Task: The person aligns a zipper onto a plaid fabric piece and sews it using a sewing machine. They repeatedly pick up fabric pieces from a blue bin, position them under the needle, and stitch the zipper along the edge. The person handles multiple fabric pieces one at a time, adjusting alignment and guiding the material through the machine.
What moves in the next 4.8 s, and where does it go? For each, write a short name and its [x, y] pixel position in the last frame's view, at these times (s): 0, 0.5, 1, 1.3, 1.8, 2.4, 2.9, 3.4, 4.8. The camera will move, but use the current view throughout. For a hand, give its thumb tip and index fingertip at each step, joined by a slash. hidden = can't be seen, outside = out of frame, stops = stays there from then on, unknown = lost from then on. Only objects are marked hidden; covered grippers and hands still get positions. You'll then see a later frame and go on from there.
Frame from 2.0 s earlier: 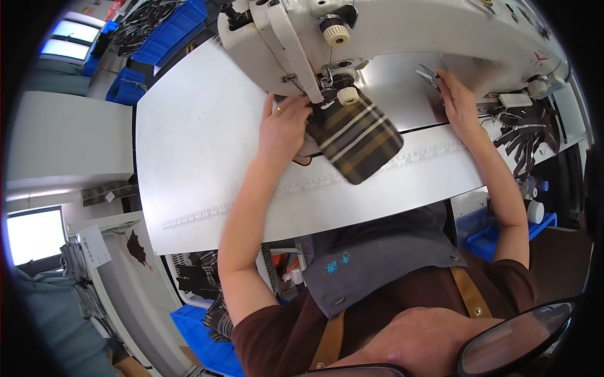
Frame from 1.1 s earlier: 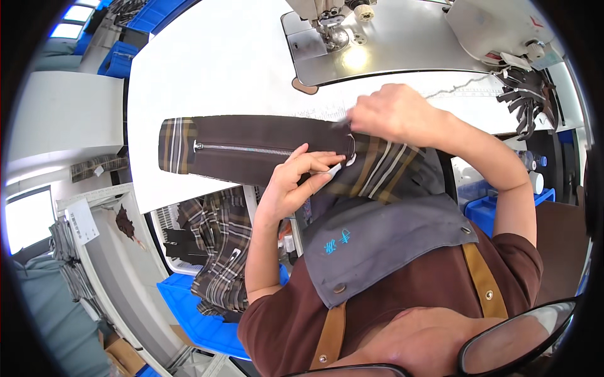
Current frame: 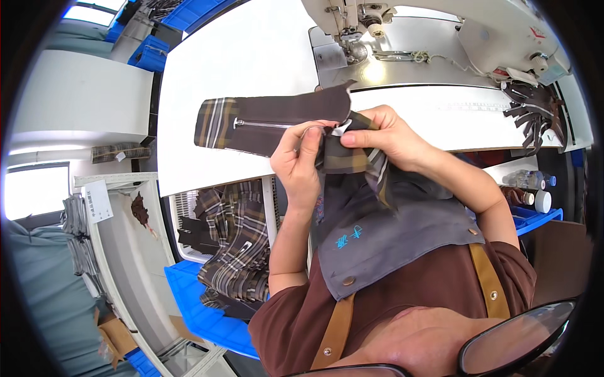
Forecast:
brown and plaid fabric panel with zipper: [293, 121] [294, 122] [290, 122] [290, 118] [290, 116] [279, 114] [287, 112] [289, 111] [309, 102]
left hand: [315, 126]/[321, 121] [328, 127]/[331, 121] [319, 125]/[325, 129] [317, 126]/[326, 127] [321, 126]/[325, 127] [331, 122]/[328, 119] [336, 122]/[330, 115] [340, 124]/[337, 115] [345, 128]/[342, 123]
right hand: [343, 135]/[339, 140] [349, 123]/[344, 127] [339, 135]/[336, 137] [341, 137]/[350, 138] [341, 128]/[337, 129] [335, 124]/[335, 109] [342, 118]/[344, 115] [346, 111]/[344, 113] [354, 115]/[350, 117]

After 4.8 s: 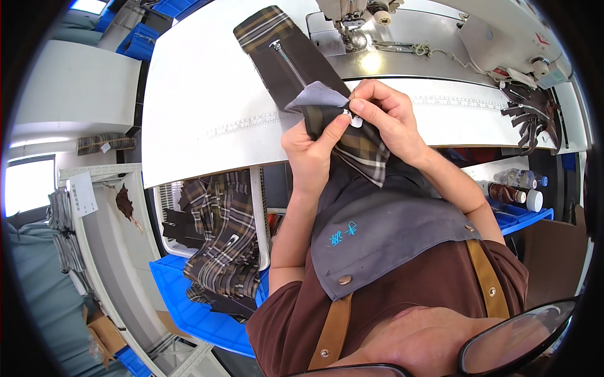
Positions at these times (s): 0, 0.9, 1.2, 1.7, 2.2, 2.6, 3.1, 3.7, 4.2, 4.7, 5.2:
brown and plaid fabric panel with zipper: [307, 87] [305, 82] [306, 81] [307, 79] [307, 80] [306, 84] [315, 107] [308, 98] [288, 124] [208, 311] [212, 307]
left hand: [343, 116]/[341, 111] [330, 101]/[327, 95] [329, 104]/[327, 93] [331, 98]/[329, 95] [332, 104]/[332, 93] [330, 117]/[331, 101] [304, 186]/[315, 181] [321, 161]/[335, 161] [304, 175]/[309, 171] [230, 316]/[223, 316] [231, 222]/[226, 220]
right hand: [354, 103]/[350, 105] [342, 90]/[344, 93] [340, 104]/[351, 106] [338, 110]/[348, 108] [345, 106]/[350, 103] [357, 110]/[350, 107] [389, 182]/[387, 173] [368, 170]/[355, 138] [381, 142]/[365, 123] [433, 32]/[422, 22] [435, 45]/[428, 35]

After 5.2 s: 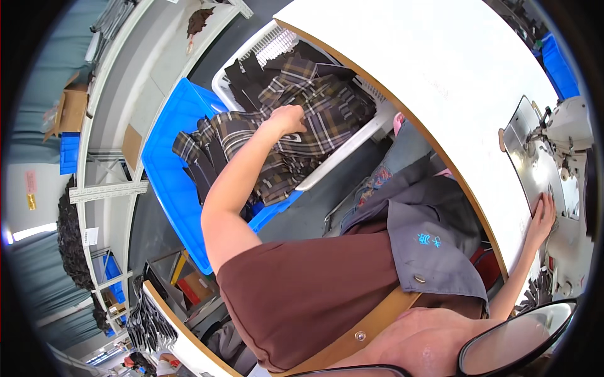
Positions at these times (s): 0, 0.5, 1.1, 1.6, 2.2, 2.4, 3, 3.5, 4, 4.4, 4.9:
bundle of dark brown fabric strips: [247, 77] [247, 75] [257, 71] [258, 71] [253, 75] [256, 72] [256, 64] [255, 61] [248, 57] [250, 68] [254, 66]
left hand: [298, 122]/[294, 116] [256, 82]/[240, 85] [272, 76]/[252, 86] [258, 73]/[248, 82] [267, 88]/[263, 86] [265, 85]/[259, 84] [256, 67]/[249, 72] [256, 56]/[249, 58] [243, 47]/[240, 49] [244, 66]/[236, 67] [250, 74]/[234, 79]
right hand: [543, 202]/[546, 192] [544, 210]/[546, 201] [546, 215]/[549, 207] [546, 213]/[549, 206] [547, 212]/[549, 205] [547, 212]/[549, 205] [543, 212]/[547, 204] [349, 149]/[353, 130] stops

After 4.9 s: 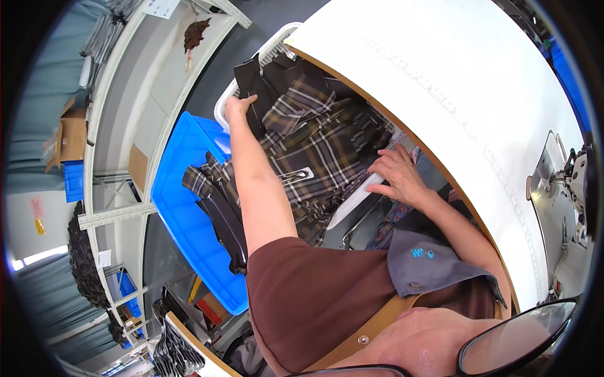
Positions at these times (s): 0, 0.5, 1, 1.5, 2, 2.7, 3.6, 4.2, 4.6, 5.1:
bundle of dark brown fabric strips: [259, 90] [263, 87] [238, 89] [248, 44] [424, 101] [441, 136] [441, 108] [456, 126] [442, 117] [466, 126]
left hand: [254, 98]/[238, 104] [263, 92]/[255, 98] [223, 77]/[220, 73] outside [399, 126]/[389, 102] [415, 131]/[410, 109] [412, 174]/[429, 146] [429, 118]/[419, 107] [427, 99]/[418, 83] [467, 120]/[473, 90]
right hand: [369, 190]/[374, 171] [369, 191]/[374, 172] [369, 188]/[372, 170] [385, 181]/[387, 149] [488, 161]/[491, 148] [463, 102]/[468, 96] [501, 143]/[502, 129] [510, 102]/[502, 94] [480, 128]/[481, 112] [524, 123]/[521, 130]

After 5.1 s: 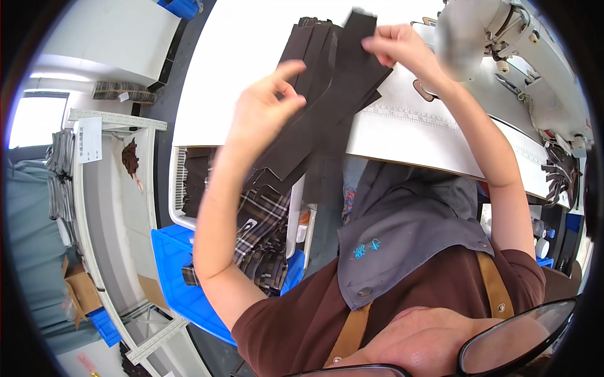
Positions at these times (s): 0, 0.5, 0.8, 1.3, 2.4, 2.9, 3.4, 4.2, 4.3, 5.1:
bundle of dark brown fabric strips: [316, 104] [306, 109] [306, 101] [305, 107] [314, 143] stops
bundle of dark brown fabric strips: hidden hidden hidden [189, 169] [205, 151] [200, 154] [159, 170] [138, 149] [187, 100] [285, 88]
left hand: [304, 102]/[296, 75] [347, 160]/[351, 128] [330, 163]/[317, 115] [318, 118]/[292, 83] [202, 148]/[199, 159] [201, 150]/[199, 160] [152, 171]/[145, 172] [19, 194]/[22, 176] [61, 156]/[62, 137] [230, 143]/[240, 126]
right hand: [363, 50]/[374, 56] [369, 112]/[349, 85] [352, 97]/[337, 81] [339, 59]/[305, 44] unknown

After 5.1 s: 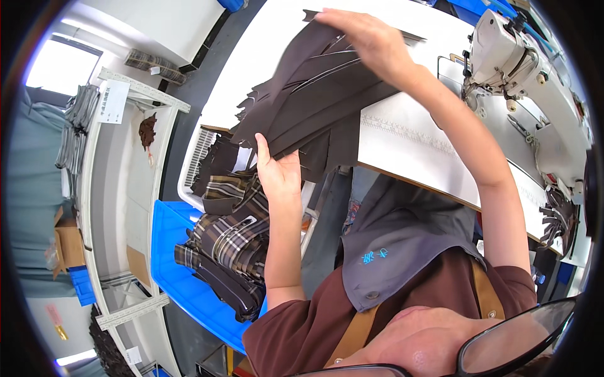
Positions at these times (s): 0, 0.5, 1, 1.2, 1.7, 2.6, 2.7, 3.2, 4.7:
bundle of dark brown fabric strips: [332, 149] [332, 149] [332, 149] [332, 149] [332, 149] [332, 149] [332, 149] [332, 149] [319, 112]
bundle of dark brown fabric strips: [316, 94] [327, 98] [314, 104] [311, 103] [302, 104] [314, 104] [314, 104] [314, 104] [308, 66]
bundle of dark brown fabric strips with white backing: [243, 158] [243, 158] [243, 158] [243, 158] [257, 150] [189, 124] [264, 110] [307, 97] [327, 69]
single dark brown fabric strip: [408, 37] [347, 21] outside hidden hidden hidden hidden hidden hidden
left hand: [256, 133]/[268, 120] [266, 167]/[248, 149] [245, 170]/[218, 160] [201, 173]/[187, 171] [284, 171]/[246, 138] [174, 127]/[189, 101] [261, 91]/[278, 77] [339, 137]/[323, 93] [303, 116]/[303, 84]
right hand: [346, 34]/[322, 22] [388, 28]/[377, 16] [358, 7]/outside [375, 81]/[358, 68] [336, 121]/[318, 78] [343, 127]/[332, 87] [357, 146]/[343, 115] [349, 113]/[335, 85] [333, 110]/[321, 83]

